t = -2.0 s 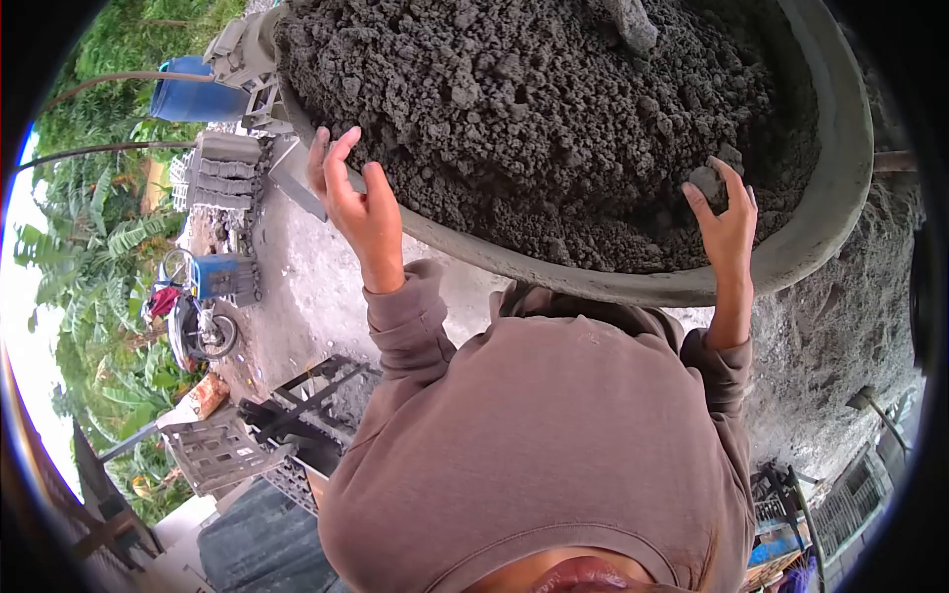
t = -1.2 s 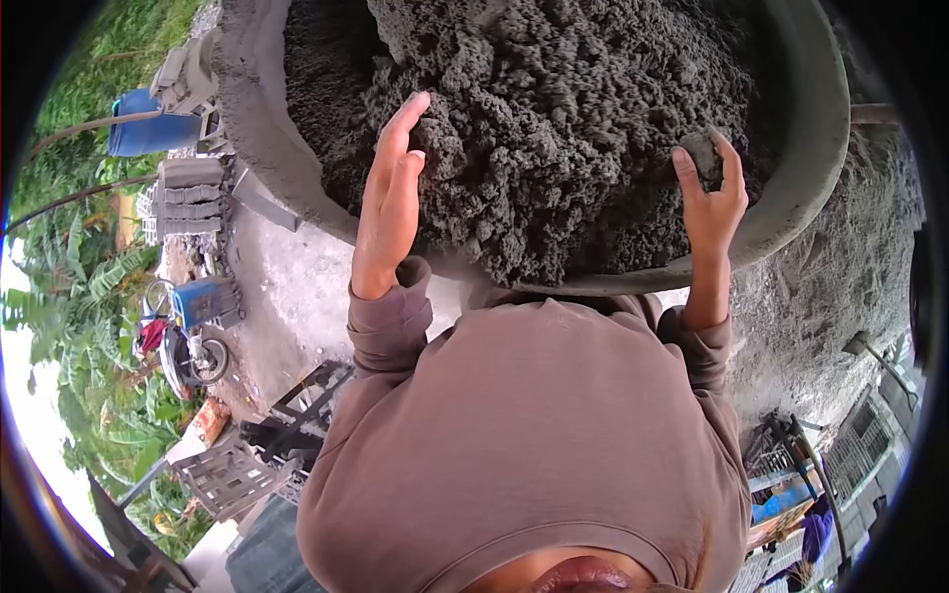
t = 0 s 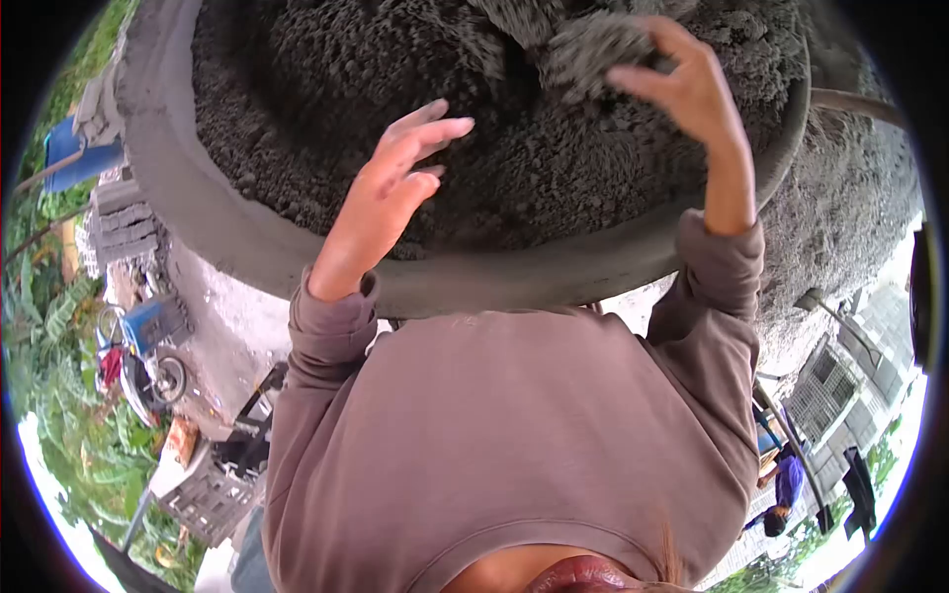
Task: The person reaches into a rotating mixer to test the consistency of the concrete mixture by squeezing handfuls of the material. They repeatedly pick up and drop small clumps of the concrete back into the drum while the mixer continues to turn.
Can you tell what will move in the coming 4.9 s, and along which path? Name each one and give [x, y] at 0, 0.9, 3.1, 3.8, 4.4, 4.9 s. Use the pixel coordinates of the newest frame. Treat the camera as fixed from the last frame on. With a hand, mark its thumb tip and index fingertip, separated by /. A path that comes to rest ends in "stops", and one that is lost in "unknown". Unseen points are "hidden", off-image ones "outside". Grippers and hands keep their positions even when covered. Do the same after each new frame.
grey concrete-coated lump: [635, 44] [443, 276] hidden hidden hidden hidden
left hand: [425, 176]/[463, 130] [441, 270]/[445, 276] [320, 256]/[314, 241] [274, 267]/[269, 258] [243, 281]/[212, 255] [250, 286]/[227, 252]
right hand: [613, 67]/[619, 29] [517, 248]/[499, 222] unknown

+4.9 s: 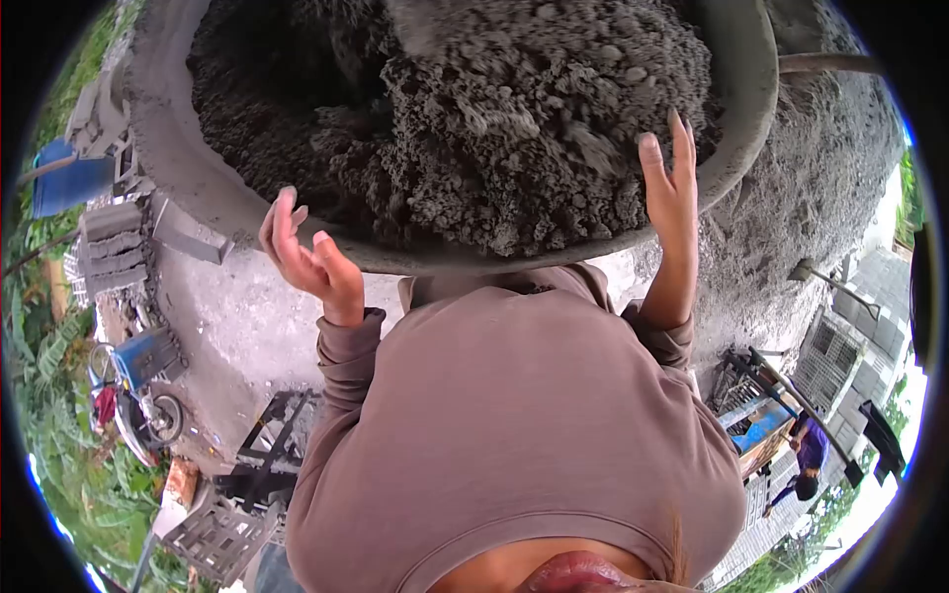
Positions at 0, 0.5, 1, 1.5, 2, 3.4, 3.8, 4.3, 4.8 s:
left hand: [312, 228]/[283, 187] [317, 224]/[309, 184] [323, 216]/[325, 182] [326, 206]/[314, 172] [353, 194]/[345, 161] [351, 189]/[332, 151] [325, 198]/[277, 166] [318, 197]/[280, 161] [274, 201]/[239, 179]
right hand: [636, 134]/[674, 107] [656, 141]/[672, 115] [608, 157]/[612, 140] [602, 158]/[606, 147] [601, 161]/[605, 148] unknown

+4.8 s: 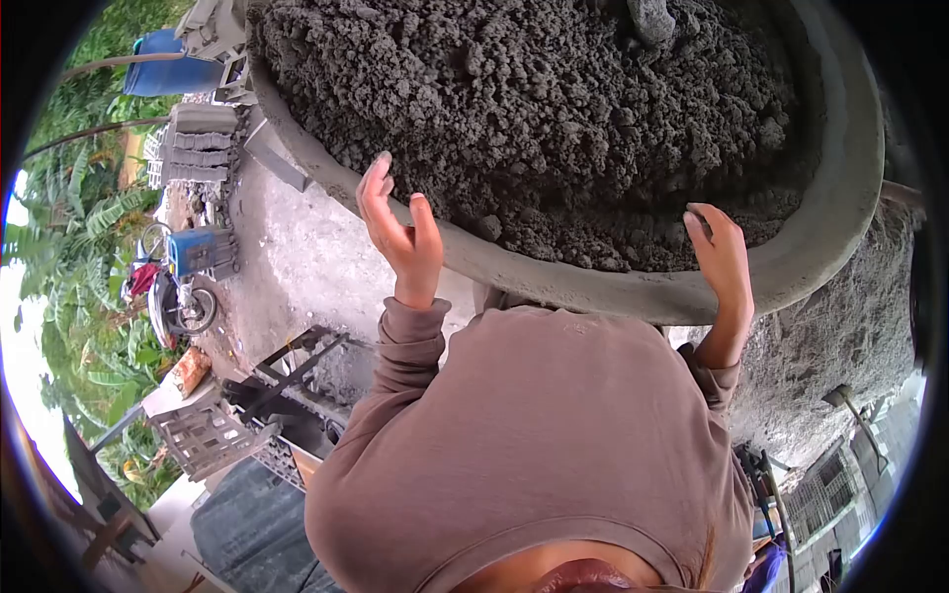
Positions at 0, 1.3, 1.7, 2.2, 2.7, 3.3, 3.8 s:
small dark concrete clump: hidden hidden hidden hidden [474, 103] [569, 158] [572, 166]
rounded grey concrete clump: hidden hidden hidden hidden [739, 170] [739, 170] [718, 180]
left hand: [413, 189]/[384, 156] [432, 215]/[421, 176] [449, 222]/[457, 199] [476, 105]/[483, 99] [491, 112]/[487, 110] [564, 159]/[570, 153] [581, 172]/[577, 154]
right hand: [692, 213]/[695, 202] [795, 241]/[816, 222] [688, 257]/[694, 245] [675, 205]/[675, 181] [549, 172]/[545, 168] [604, 184]/[598, 180] [721, 174]/[729, 160]

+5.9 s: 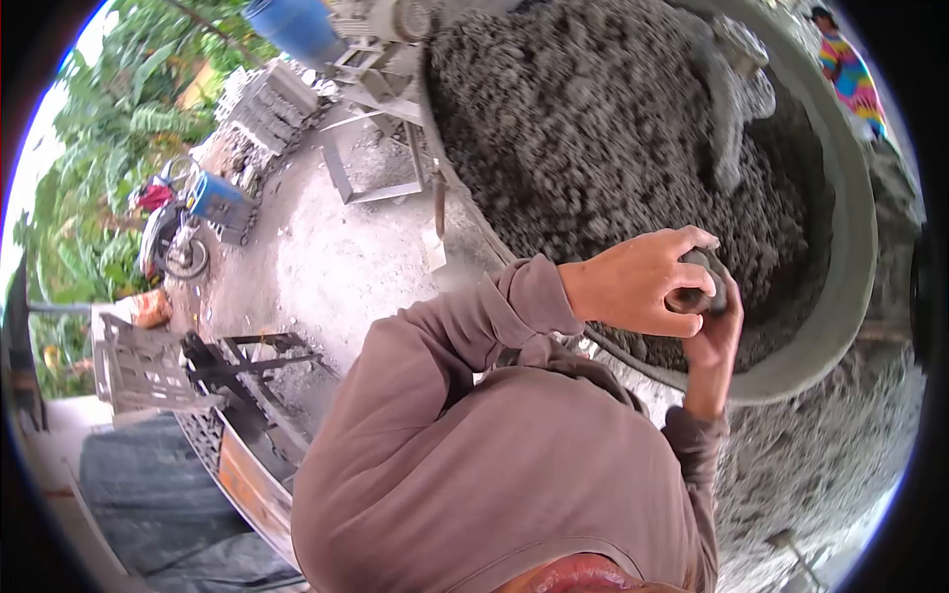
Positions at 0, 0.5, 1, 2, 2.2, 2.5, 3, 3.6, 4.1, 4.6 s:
oblong grey concrete clump: hidden hidden hidden [673, 275] [673, 275] [673, 275] [664, 281] [658, 233] [663, 264] [666, 328]
small grey concrete clump: hidden hidden hidden [697, 288] [697, 288] [697, 288] [696, 288] [694, 289] [674, 288] [653, 339]
left hand: [683, 318]/[698, 287] [561, 251]/[557, 237] [552, 241]/[553, 205] [550, 230]/[570, 195] [555, 228]/[577, 197] [562, 225]/[582, 200] [660, 212]/[676, 204] [663, 213]/[665, 230] [655, 282]/[650, 283] [623, 279]/[611, 280]

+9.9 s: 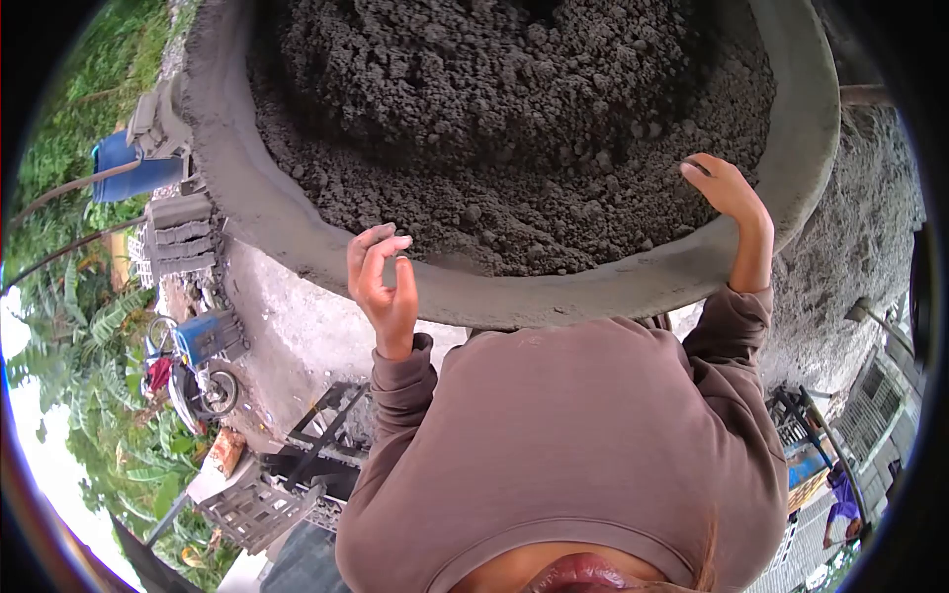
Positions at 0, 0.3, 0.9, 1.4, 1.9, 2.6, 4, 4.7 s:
flat grey concrete lump: hidden hidden hidden hidden hidden hidden [430, 110] [447, 125]
left hand: [397, 256]/[405, 239] [394, 249]/[403, 236] [386, 245]/[393, 233] [364, 245]/[371, 232] [316, 265]/[300, 244] [327, 292]/[304, 270] [398, 210]/[398, 173] [459, 159]/[463, 135]
right hand: [684, 162]/[690, 154] [685, 161]/[690, 154] [686, 158]/[691, 149] [679, 150]/[685, 145] [652, 136]/[658, 132] [671, 112]/[664, 94] [679, 160]/[676, 138] [675, 161]/[683, 146]

